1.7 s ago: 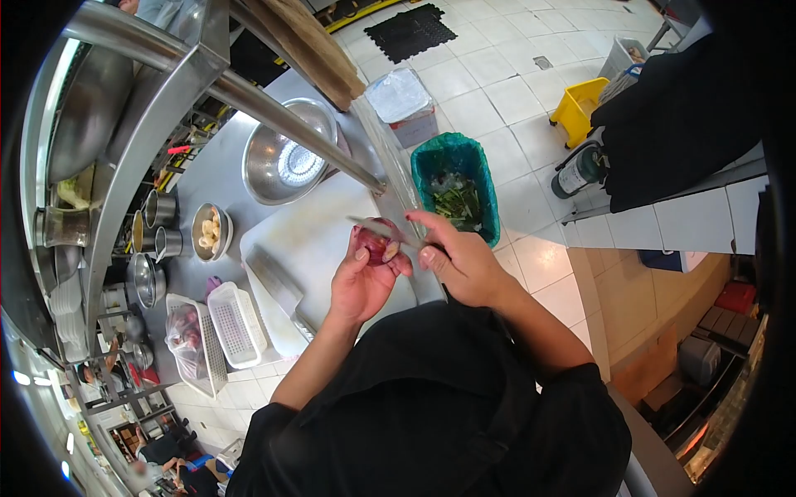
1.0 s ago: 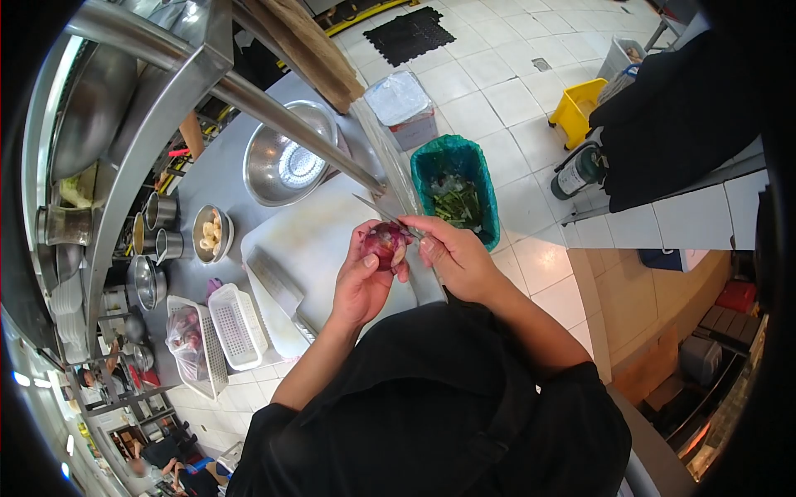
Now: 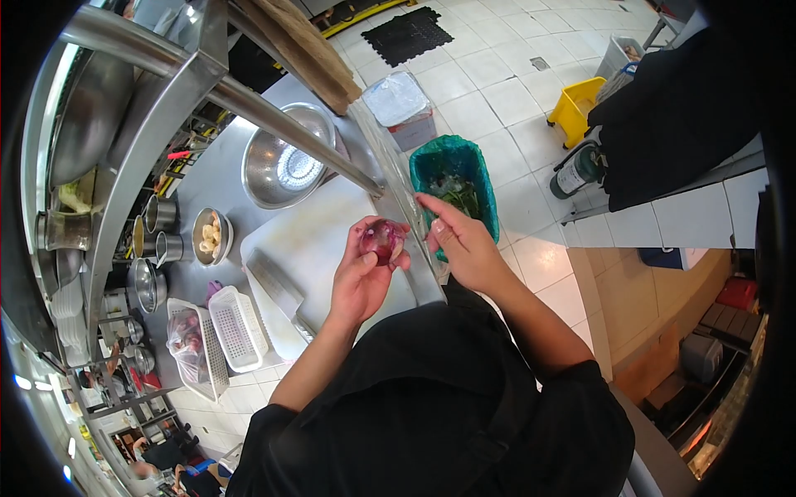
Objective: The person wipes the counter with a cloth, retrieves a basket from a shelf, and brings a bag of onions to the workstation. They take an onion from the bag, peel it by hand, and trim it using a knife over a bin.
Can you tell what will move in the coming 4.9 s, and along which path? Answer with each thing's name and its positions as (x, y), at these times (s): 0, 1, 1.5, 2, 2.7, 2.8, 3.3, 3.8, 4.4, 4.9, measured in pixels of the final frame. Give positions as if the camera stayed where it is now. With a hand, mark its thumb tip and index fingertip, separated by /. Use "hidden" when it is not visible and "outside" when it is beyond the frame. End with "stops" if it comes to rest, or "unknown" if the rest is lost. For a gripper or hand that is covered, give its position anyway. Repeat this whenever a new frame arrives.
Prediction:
red onion: (381, 241) (397, 268) (392, 288) (381, 280) (375, 278) (379, 279) (377, 280) (419, 267) (438, 261) (435, 250)
small paring knife: (423, 221) (489, 272) (509, 341) (511, 307) (554, 241) (556, 244) (562, 233) (453, 260) (454, 266) (458, 245)
left hand: (370, 249)/(380, 211) (398, 276)/(396, 249) (395, 297)/(393, 269) (381, 285)/(378, 261) (369, 281)/(369, 262) (372, 280)/(372, 260) (368, 284)/(372, 261) (414, 279)/(412, 240) (442, 275)/(438, 233) (434, 267)/(429, 225)
right hand: (436, 222)/(424, 194) (486, 269)/(498, 245) (494, 348)/(518, 321) (499, 326)/(522, 293) (553, 251)/(552, 223) (553, 254)/(555, 226) (560, 266)/(569, 228) (467, 280)/(461, 256) (473, 284)/(464, 251) (471, 264)/(461, 229)

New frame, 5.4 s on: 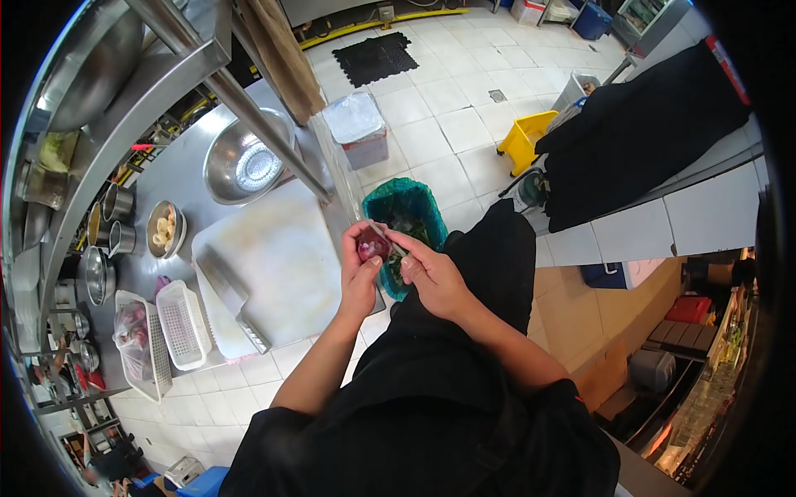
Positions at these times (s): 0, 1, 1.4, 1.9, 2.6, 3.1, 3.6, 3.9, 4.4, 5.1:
red onion: (373, 244) (370, 255) (368, 268) (365, 249) (372, 243) (371, 236) (369, 237) (371, 239) (377, 242) (379, 242)
small paring knife: (391, 242) (389, 238) (398, 228) (393, 219) (401, 223) (390, 229) (387, 230) (383, 241) (393, 231) (397, 232)
left hand: (377, 255)/(368, 218) (373, 269)/(363, 231) (361, 286)/(364, 241) (364, 255)/(360, 232) (366, 243)/(367, 219) (367, 234)/(357, 219) (375, 237)/(363, 215) (386, 242)/(370, 214) (389, 248)/(375, 220) (374, 245)/(367, 226)
right hand: (403, 259)/(390, 228) (407, 253)/(390, 235) (414, 244)/(399, 227) (400, 222)/(395, 208) (404, 228)/(393, 215) (395, 231)/(384, 215) (399, 236)/(389, 210) (400, 248)/(385, 218) (410, 240)/(393, 220) (409, 242)/(394, 219)

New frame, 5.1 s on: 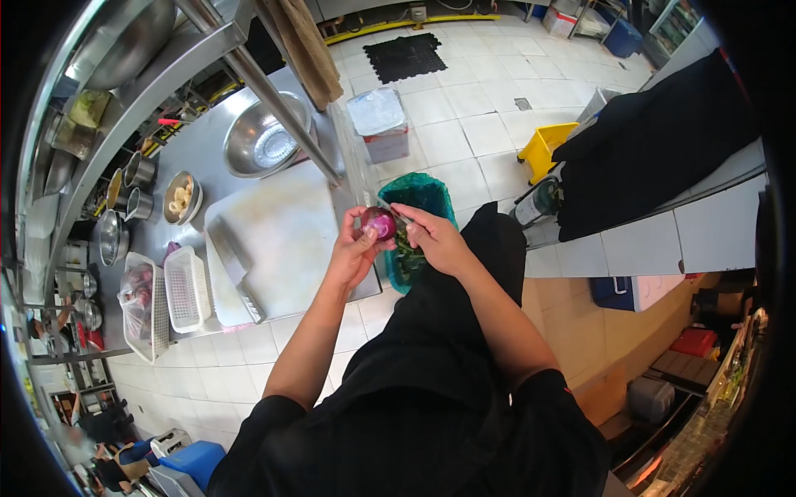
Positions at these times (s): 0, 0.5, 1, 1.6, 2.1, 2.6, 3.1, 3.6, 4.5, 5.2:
red onion: (378, 224) (374, 229) (376, 226) (368, 225) (369, 228) (366, 227) (367, 226) (367, 224) (366, 229) (362, 233)
small paring knife: (397, 215) (386, 229) (389, 215) (377, 225) (398, 216) (375, 223) (377, 221) (381, 221) (376, 230) (392, 219)
left hand: (372, 225)/(369, 207) (375, 225)/(371, 209) (376, 225)/(370, 208) (375, 225)/(363, 208) (367, 230)/(362, 208) (360, 225)/(356, 204) (361, 226)/(358, 205) (357, 223)/(359, 204) (353, 221)/(367, 209) (346, 230)/(360, 213)
right hand: (407, 227)/(394, 202) (403, 243)/(390, 211) (406, 229)/(396, 204) (399, 237)/(384, 211) (405, 223)/(390, 202) (394, 238)/(381, 208) (396, 235)/(381, 209) (397, 237)/(384, 212) (395, 245)/(381, 210) (398, 233)/(385, 211)

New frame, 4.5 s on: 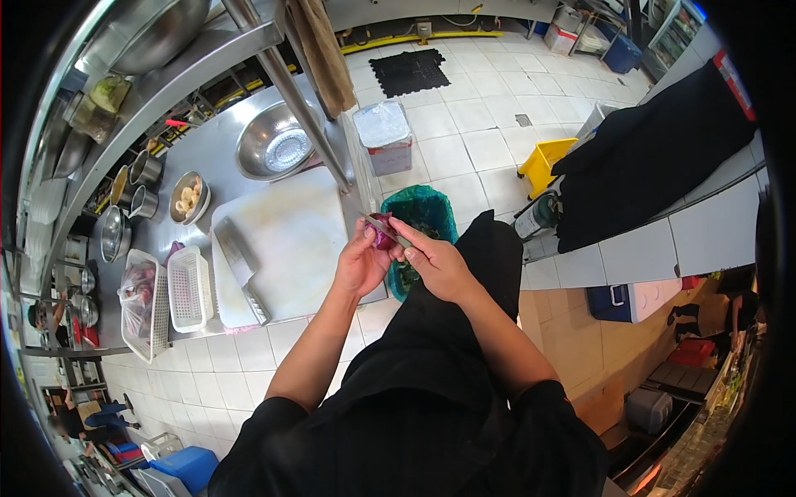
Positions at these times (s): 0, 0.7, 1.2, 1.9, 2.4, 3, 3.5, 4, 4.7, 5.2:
red onion: (379, 231) (376, 235) (374, 235) (375, 233) (377, 230) (340, 244) stops
small paring knife: (389, 232) (404, 223) (385, 235) (389, 227) (391, 220) (408, 214) stops
left hand: (368, 223)/(381, 213) (362, 231)/(374, 216) (361, 228)/(376, 215) (363, 226)/(372, 211) (367, 225)/(374, 210) (344, 240)/(334, 230) (338, 240)/(332, 230) stops
right hand: (408, 248)/(395, 214) (410, 237)/(397, 215) (406, 249)/(391, 218) (408, 242)/(394, 212) (408, 235)/(394, 209) (410, 224)/(406, 203) (415, 219)/(413, 207) (423, 212)/(418, 212) (419, 217)/(417, 214) (421, 219)/(421, 210)

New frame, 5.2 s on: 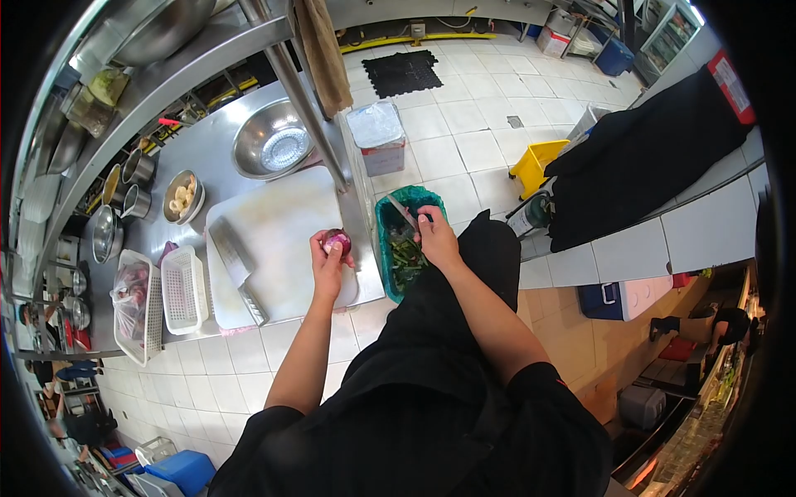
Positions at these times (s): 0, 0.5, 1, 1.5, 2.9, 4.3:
red onion: (336, 244) (336, 244) (338, 244) (337, 244) (367, 239) (370, 249)
small paring knife: (407, 216) (406, 211) (409, 214) (428, 229) (377, 255) (391, 236)
left hand: (335, 238)/(330, 230) (336, 238)/(330, 230) (337, 239)/(331, 230) (337, 239)/(331, 230) (377, 262)/(357, 211) (376, 269)/(363, 217)
right hand: (419, 219)/(418, 210) (416, 224)/(412, 205) (417, 225)/(416, 201) (423, 216)/(419, 216) (403, 265)/(386, 239) (417, 256)/(402, 224)

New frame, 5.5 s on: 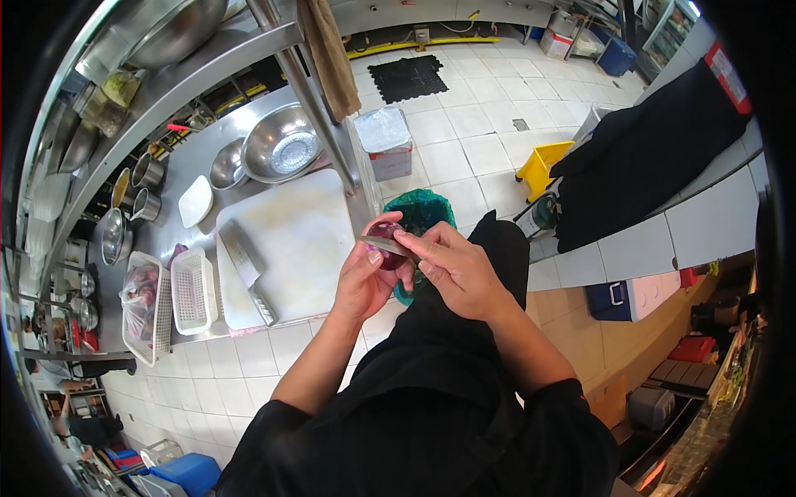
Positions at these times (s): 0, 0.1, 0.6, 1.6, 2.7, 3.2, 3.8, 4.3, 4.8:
left hand: (376, 248)/(395, 212) (374, 248)/(396, 213) (366, 250)/(393, 222) (361, 235)/(384, 216) (360, 239)/(389, 218) (353, 240)/(387, 221) (361, 245)/(382, 217) (369, 252)/(380, 218) (375, 254)/(377, 215)

